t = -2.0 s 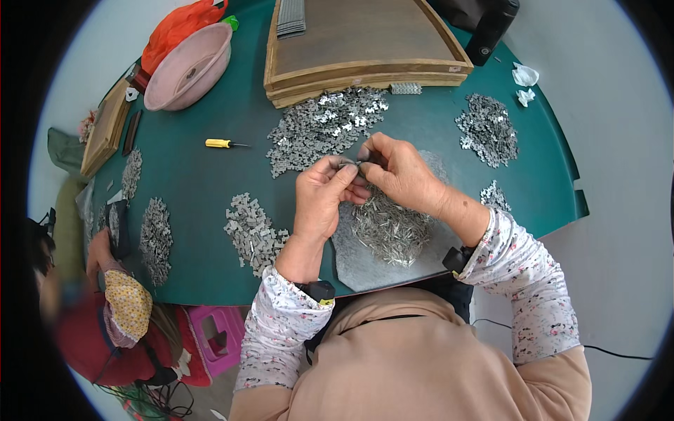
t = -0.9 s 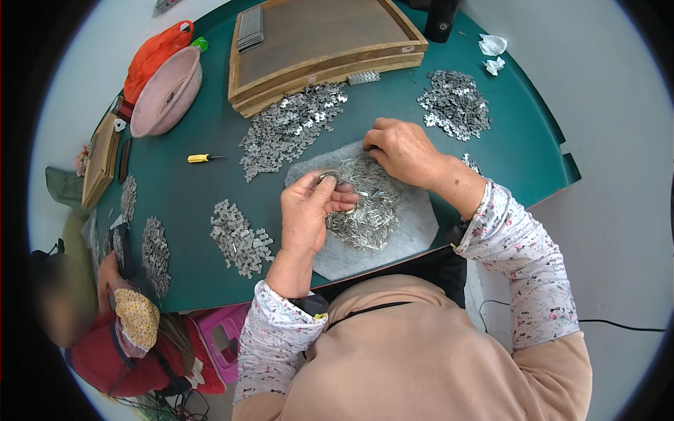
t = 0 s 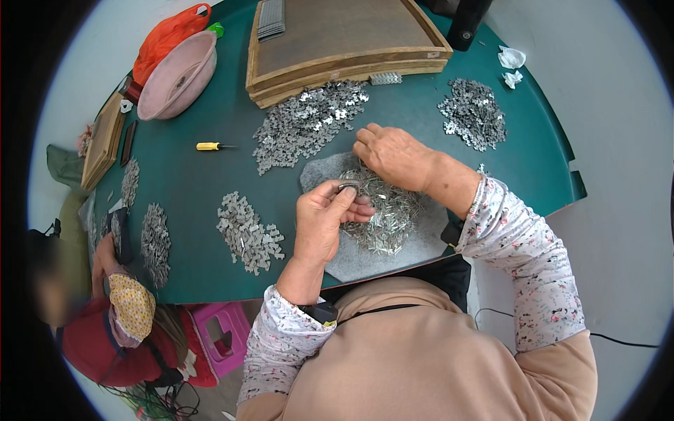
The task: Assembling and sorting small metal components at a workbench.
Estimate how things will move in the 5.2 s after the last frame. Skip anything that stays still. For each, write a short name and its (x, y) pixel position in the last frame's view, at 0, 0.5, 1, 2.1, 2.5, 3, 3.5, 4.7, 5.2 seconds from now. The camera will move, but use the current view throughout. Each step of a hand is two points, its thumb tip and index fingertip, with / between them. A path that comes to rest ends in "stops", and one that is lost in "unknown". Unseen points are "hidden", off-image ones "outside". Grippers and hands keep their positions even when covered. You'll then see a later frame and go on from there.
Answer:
partly assembled metal link band: (348, 186) (359, 194) (360, 195) (360, 199) (350, 196) (355, 198) (364, 199) (369, 203) (362, 185)
left hand: (352, 187)/(359, 186) (364, 196)/(370, 192) (364, 197)/(370, 195) (359, 195)/(367, 198) (353, 196)/(358, 196) (357, 201)/(368, 195) (368, 202)/(376, 200) (367, 200)/(376, 202) (360, 183)/(368, 187)
right hand: (373, 160)/(367, 154) (378, 187)/(367, 179) (380, 190)/(372, 180) (375, 204)/(370, 189) (383, 157)/(378, 154) (379, 171)/(374, 164) (375, 189)/(374, 185) (376, 214)/(372, 193) (371, 204)/(361, 177)

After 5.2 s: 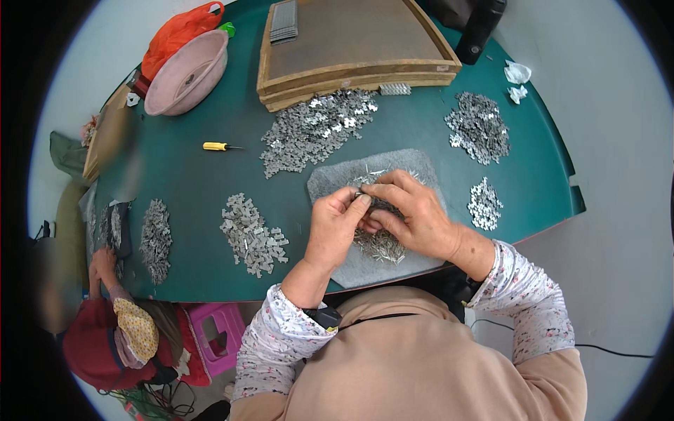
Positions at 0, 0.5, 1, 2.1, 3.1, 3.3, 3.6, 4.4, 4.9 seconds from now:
partly assembled metal link band: (369, 197) (360, 189) (353, 195) (339, 193) stops
left hand: (366, 194)/(374, 198) (359, 191)/(365, 190) (365, 195)/(372, 199) (341, 193)/(348, 195) stops
right hand: (377, 216)/(369, 189) (377, 204)/(371, 170) (409, 207)/(405, 184) (412, 206)/(413, 186) (418, 213)/(419, 197) stops

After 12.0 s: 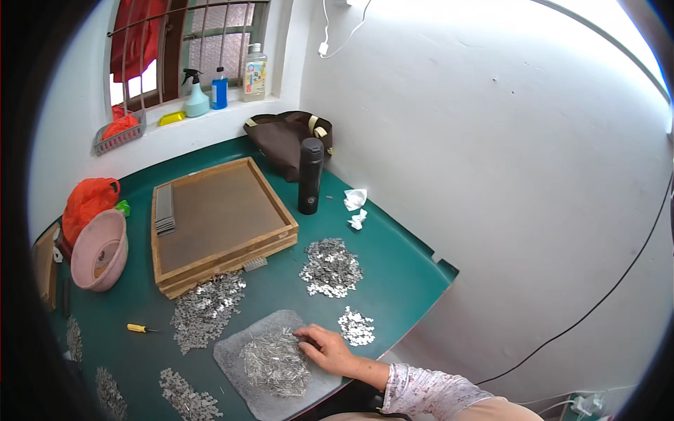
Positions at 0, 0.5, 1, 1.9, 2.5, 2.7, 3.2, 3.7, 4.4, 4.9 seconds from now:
partly assembled metal link band: hidden hidden hidden (231, 348) (234, 350) (235, 350) (243, 351) (252, 355) (259, 359) (256, 360)
right hand: (302, 343)/(298, 332) (305, 349)/(301, 337) (308, 343)/(304, 333) (309, 340)/(305, 333) (284, 327)/(282, 323) (286, 329)/(283, 326) (287, 335)/(280, 330) (260, 349)/(253, 341) (267, 354)/(257, 347) (271, 367)/(263, 361)

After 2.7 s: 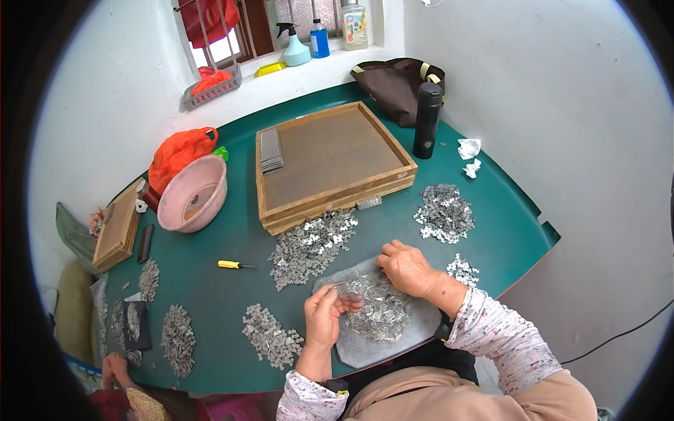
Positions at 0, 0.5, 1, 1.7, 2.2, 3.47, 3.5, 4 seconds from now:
partly assembled metal link band: (334, 287) (342, 289) (352, 294) (358, 298) (355, 299) (355, 295) (354, 294) (333, 287)
left hand: (334, 290)/(347, 285) (340, 293)/(351, 285) (354, 297)/(363, 294) (359, 301)/(365, 300) (361, 302)/(362, 301) (350, 295)/(356, 299) (350, 295)/(355, 299) (335, 287)/(337, 291)
right hand: (389, 270)/(386, 267) (390, 276)/(384, 269) (363, 287)/(357, 278) (369, 293)/(361, 285) (370, 307)/(364, 300) (359, 304)/(353, 286) (359, 304)/(354, 286) (351, 249)/(357, 242)

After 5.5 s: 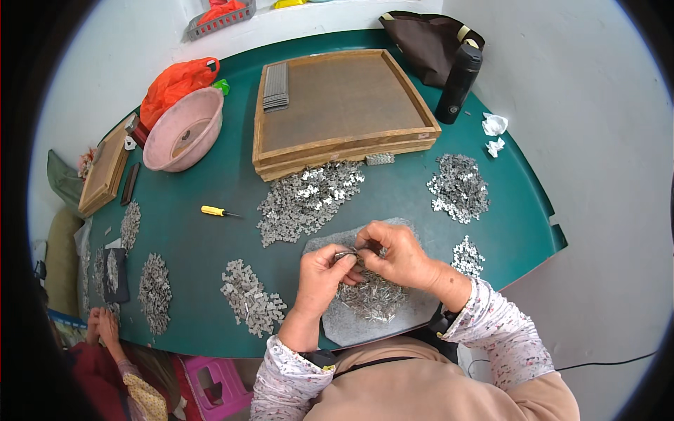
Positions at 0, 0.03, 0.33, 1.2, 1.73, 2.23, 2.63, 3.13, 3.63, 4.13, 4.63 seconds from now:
partly assembled metal link band: (348, 254) (347, 254) (309, 242) (326, 253) (328, 254) (329, 256) (337, 257) (349, 257) (351, 260) (348, 259) (355, 268)
left hand: (352, 256)/(357, 256) (352, 256)/(357, 256) (318, 242)/(322, 240) (332, 252)/(335, 254) (335, 255)/(338, 255) (336, 256)/(339, 255) (345, 258)/(347, 256) (353, 262)/(356, 255) (354, 263)/(358, 257) (351, 263)/(355, 261) (354, 259)/(355, 268)
right hand: (365, 254)/(362, 246) (365, 254)/(361, 245) (370, 233)/(368, 227) (364, 246)/(358, 240) (381, 240)/(379, 237) (368, 238)/(364, 236) (367, 243)/(367, 240) (365, 251)/(365, 245) (364, 256)/(366, 250) (360, 270)/(359, 254) (375, 266)/(374, 247)

